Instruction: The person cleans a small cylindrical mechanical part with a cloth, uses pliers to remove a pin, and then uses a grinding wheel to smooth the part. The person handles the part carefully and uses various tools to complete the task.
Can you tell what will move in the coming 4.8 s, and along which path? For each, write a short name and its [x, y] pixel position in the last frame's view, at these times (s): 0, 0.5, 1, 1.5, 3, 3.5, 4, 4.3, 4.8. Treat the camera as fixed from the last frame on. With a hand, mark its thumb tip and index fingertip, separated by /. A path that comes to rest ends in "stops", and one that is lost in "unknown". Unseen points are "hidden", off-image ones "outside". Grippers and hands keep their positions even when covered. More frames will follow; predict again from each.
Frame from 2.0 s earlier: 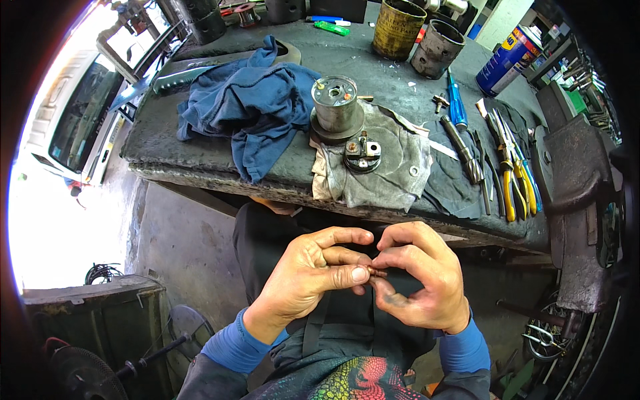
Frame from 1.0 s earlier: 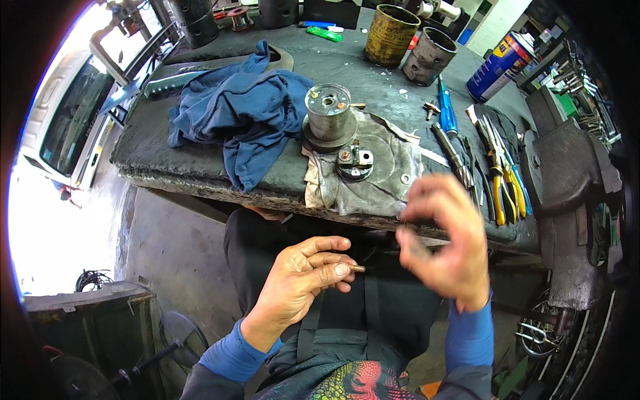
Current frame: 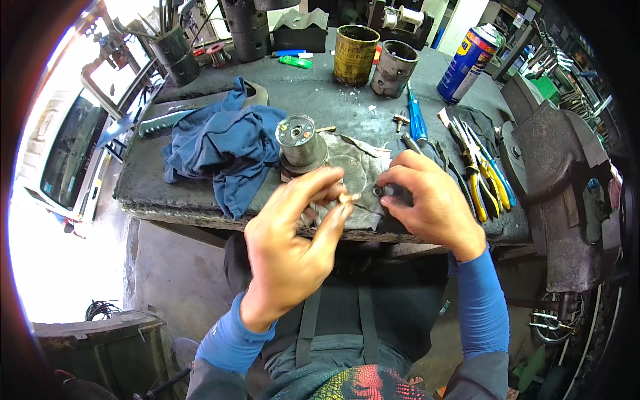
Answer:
copper terminal bolt: [349, 198] [358, 189] [366, 181] stops
copper terminal bolt: [317, 179] [317, 179] [317, 179] [317, 179] [336, 242] [345, 252] [342, 257] [343, 264] [342, 268]
round black solenoid cap: [327, 184] [327, 184] [327, 184] [327, 184] [337, 241] [337, 248] [331, 250] [330, 256] [331, 257]
left hand: [342, 208]/[336, 173] [357, 186]/[371, 150] [313, 206]/[295, 164] [310, 158]/[265, 112] [305, 239]/[324, 234] [316, 251]/[324, 243] [319, 258]/[317, 248] [323, 266]/[317, 256] [326, 268]/[319, 260]
right hand: [390, 200]/[388, 184] [378, 203]/[383, 187] [384, 184]/[387, 177] [419, 156]/[417, 144] [316, 265]/[352, 229] [344, 271]/[365, 240] [344, 274]/[354, 251] [343, 275]/[354, 256] [343, 280]/[355, 259]

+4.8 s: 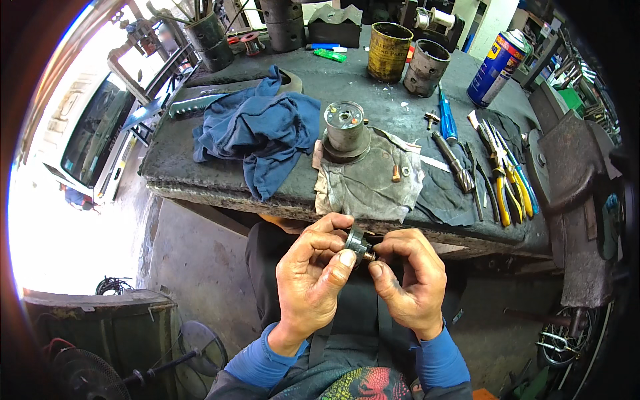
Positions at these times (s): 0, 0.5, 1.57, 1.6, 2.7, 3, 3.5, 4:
round black solenoid cap: [358, 245] [366, 244] hidden hidden [372, 251] stops
left hand: [352, 255]/[347, 246] [358, 254]/[353, 247] [379, 266]/[366, 261] [380, 267]/[367, 262] [369, 262]/[361, 257] [369, 262]/[362, 259] [374, 269]/[364, 262] [368, 259]/[361, 257]
right hand: [368, 269]/[382, 248] [372, 268]/[387, 251] [402, 249]/[390, 267] [402, 250]/[391, 268] [383, 264]/[383, 260] [384, 262]/[378, 264] [384, 266]/[383, 272] [390, 259]/[382, 265]

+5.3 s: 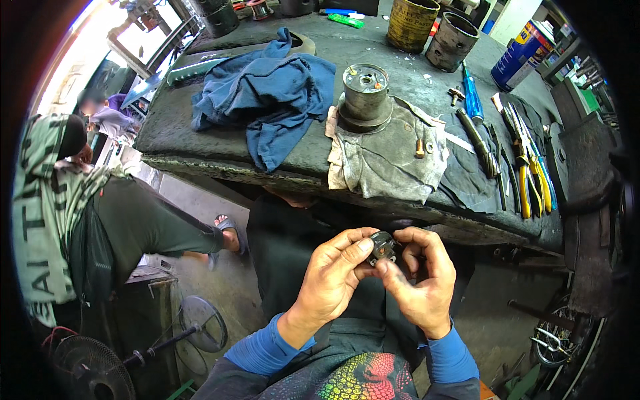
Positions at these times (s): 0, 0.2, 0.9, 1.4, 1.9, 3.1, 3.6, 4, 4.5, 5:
copper terminal bolt: hidden hidden [364, 245] [336, 241] [371, 249] [382, 273] [384, 268] [380, 268] [382, 270] [385, 271]
round black solenoid cap: [382, 248] [384, 248] [403, 255] [382, 147] [371, 145] stops
left hand: [360, 242]/[375, 231] [361, 242]/[377, 231] [350, 244]/[362, 236] [312, 239]/[336, 237] [341, 247]/[357, 235] [361, 265]/[369, 263] [365, 261]/[374, 264] stops
right hand: [379, 266]/[398, 234] [377, 270]/[397, 228] [387, 273]/[405, 234] [376, 161]/[390, 123] [370, 264]/[371, 227] [374, 281]/[386, 261] stops

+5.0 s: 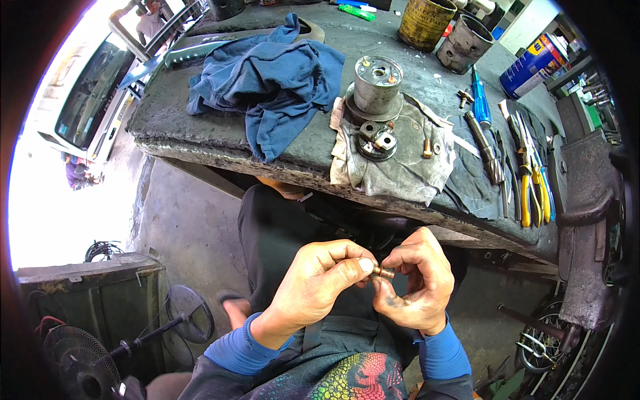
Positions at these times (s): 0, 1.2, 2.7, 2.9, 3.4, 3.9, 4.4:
copper terminal bolt: [383, 272] [380, 273] [382, 269] [380, 269] [361, 262] [328, 259] [331, 239]
left hand: [364, 262]/[373, 265] [363, 262]/[371, 267] [367, 258]/[373, 267] [364, 258]/[369, 266] [343, 254]/[353, 256] [312, 250]/[323, 255] [312, 231]/[329, 238]
right hand: [371, 279]/[387, 259] [372, 280]/[384, 263] [378, 278]/[389, 260] [378, 279]/[389, 262] [422, 158]/[432, 142] [441, 143]/[439, 121] [425, 193]/[428, 180]

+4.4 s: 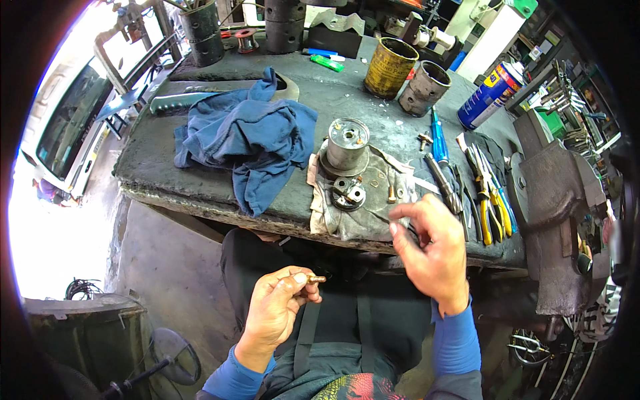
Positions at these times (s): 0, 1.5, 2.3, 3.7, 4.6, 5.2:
copper terminal bolt: [316, 279] [263, 196] hidden [75, 58] [132, 12] [156, 1]
left hand: [299, 273]/[313, 278] [246, 183]/[261, 195] [249, 142]/[250, 162] [72, 63]/[76, 55] [128, 13]/[132, 13] [154, 1]/[156, 2]
right hand: [395, 233]/[396, 223] [354, 271]/[340, 275] [217, 235]/[200, 232] [74, 60]/[77, 56] [133, 11]/[133, 11] outside/[157, 1]

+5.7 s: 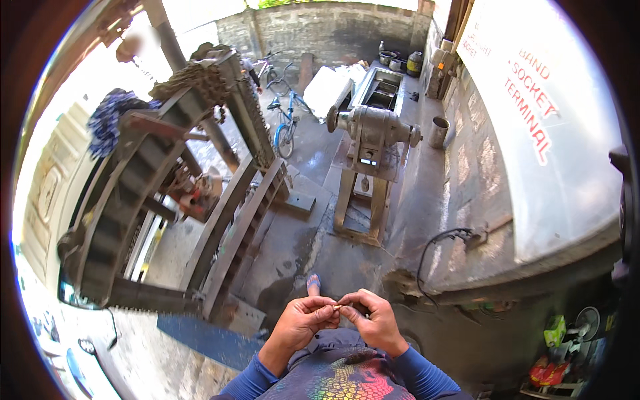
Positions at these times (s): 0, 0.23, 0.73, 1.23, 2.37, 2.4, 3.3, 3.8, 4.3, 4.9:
copper terminal bolt: [337, 307] [319, 224] [327, 164] [333, 155] [330, 147] [330, 147] [332, 149] [329, 149] [310, 148] [318, 161]
left hand: [325, 305]/[334, 301] [310, 225]/[316, 224] [320, 161]/[325, 162] [327, 153]/[331, 155] [324, 148]/[331, 150] [324, 148]/[331, 150] [327, 150]/[332, 152] [323, 150]/[329, 151] [306, 145]/[309, 149] [314, 158]/[318, 161]
right hand: [342, 307]/[342, 300] [338, 229]/[340, 224] [369, 160]/[365, 166] [365, 169]/[363, 174] [332, 145]/[331, 146] [332, 145]/[332, 146] [334, 145]/[334, 147] [330, 147]/[329, 148] [354, 242]/[355, 249] [365, 215]/[367, 221]

